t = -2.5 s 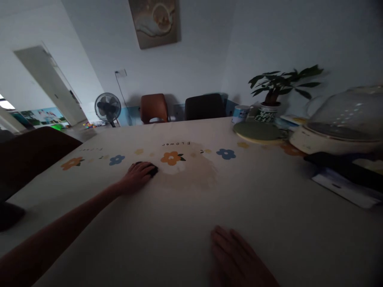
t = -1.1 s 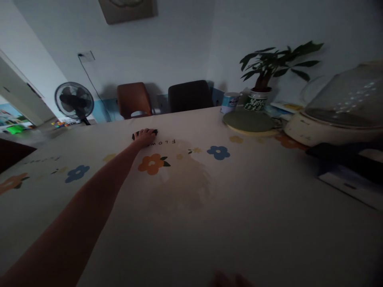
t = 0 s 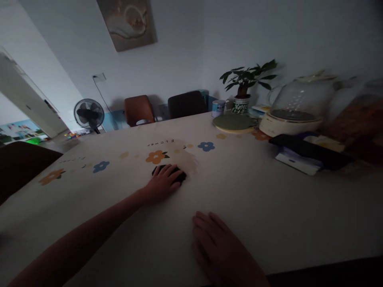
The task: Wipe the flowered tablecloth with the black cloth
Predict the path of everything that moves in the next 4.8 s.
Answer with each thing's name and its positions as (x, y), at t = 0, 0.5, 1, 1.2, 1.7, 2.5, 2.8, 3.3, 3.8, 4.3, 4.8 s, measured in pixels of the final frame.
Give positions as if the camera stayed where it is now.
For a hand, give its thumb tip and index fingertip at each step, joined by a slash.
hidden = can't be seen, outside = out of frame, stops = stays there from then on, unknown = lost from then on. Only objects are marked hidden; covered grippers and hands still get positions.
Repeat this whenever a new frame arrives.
black cloth: (171, 172) (173, 141) (184, 140) (192, 152) (166, 195) (223, 154) (226, 149) (169, 189) (133, 198) (218, 185) (210, 182)
left hand: (178, 182)/(182, 172) (181, 140)/(180, 137) (193, 142)/(194, 138) (200, 158)/(202, 152) (169, 209)/(180, 198) (235, 161)/(236, 155) (240, 155)/(239, 150) (170, 200)/(181, 196) (140, 213)/(150, 199) (228, 178)/(231, 170) (105, 176)/(114, 179)
right hand: (199, 239)/(189, 226) (196, 241)/(191, 235) (195, 238)/(191, 234) (196, 237)/(191, 228) (194, 241)/(188, 227) (189, 242)/(191, 236) (191, 242)/(191, 233) (197, 237)/(190, 229) (201, 238)/(192, 233) (242, 244)/(225, 241) (209, 187)/(210, 169)

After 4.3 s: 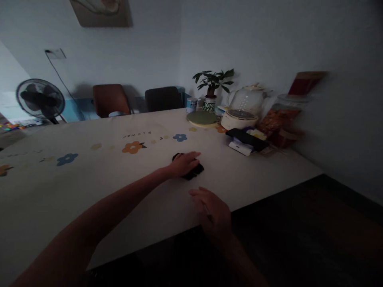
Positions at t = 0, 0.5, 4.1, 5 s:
black cloth: (189, 167) (183, 165) (203, 134) (73, 154)
left hand: (196, 160)/(199, 154) (78, 163)/(89, 166) (74, 174)/(78, 172) (82, 184)/(93, 178)
right hand: (200, 198)/(189, 199) (181, 169)/(183, 155) (194, 136)/(200, 134) (64, 158)/(71, 155)

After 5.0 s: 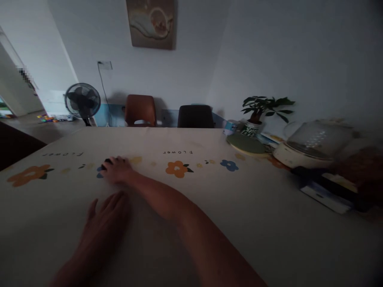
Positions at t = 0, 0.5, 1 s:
black cloth: (109, 165) (168, 146) (228, 147)
right hand: (101, 170)/(106, 166) (162, 150)/(165, 146) (221, 149)/(226, 147)

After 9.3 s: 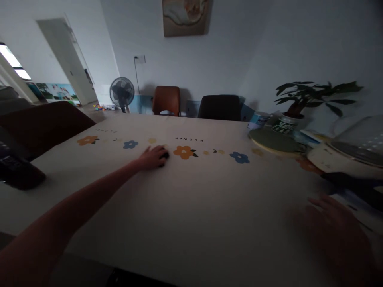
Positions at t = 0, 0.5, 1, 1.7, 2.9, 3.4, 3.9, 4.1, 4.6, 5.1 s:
black cloth: (162, 155) (101, 142) (146, 143) (253, 172) (105, 138) (155, 148) (253, 200) (220, 192) (107, 153) (108, 170)
left hand: (164, 159)/(168, 152) (105, 140)/(99, 138) (151, 142)/(148, 141) (261, 178)/(258, 169) (110, 132)/(103, 136) (158, 151)/(159, 146) (262, 215)/(260, 196) (225, 203)/(227, 189) (109, 155)/(113, 150) (109, 176)/(115, 166)

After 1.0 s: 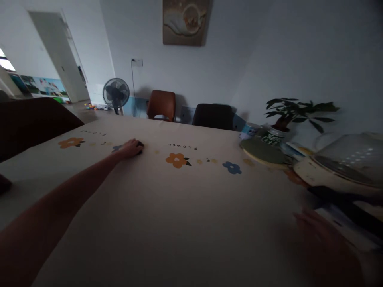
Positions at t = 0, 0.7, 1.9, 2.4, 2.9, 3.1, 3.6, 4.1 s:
black cloth: (137, 147) (244, 183) (92, 140) (146, 153) (244, 214) (212, 205) (92, 157) (91, 176)
left hand: (143, 147)/(139, 145) (251, 189)/(249, 179) (98, 134)/(90, 137) (149, 157)/(150, 151) (253, 230)/(251, 209) (216, 217)/(218, 201) (94, 160)/(99, 154) (92, 184)/(100, 172)

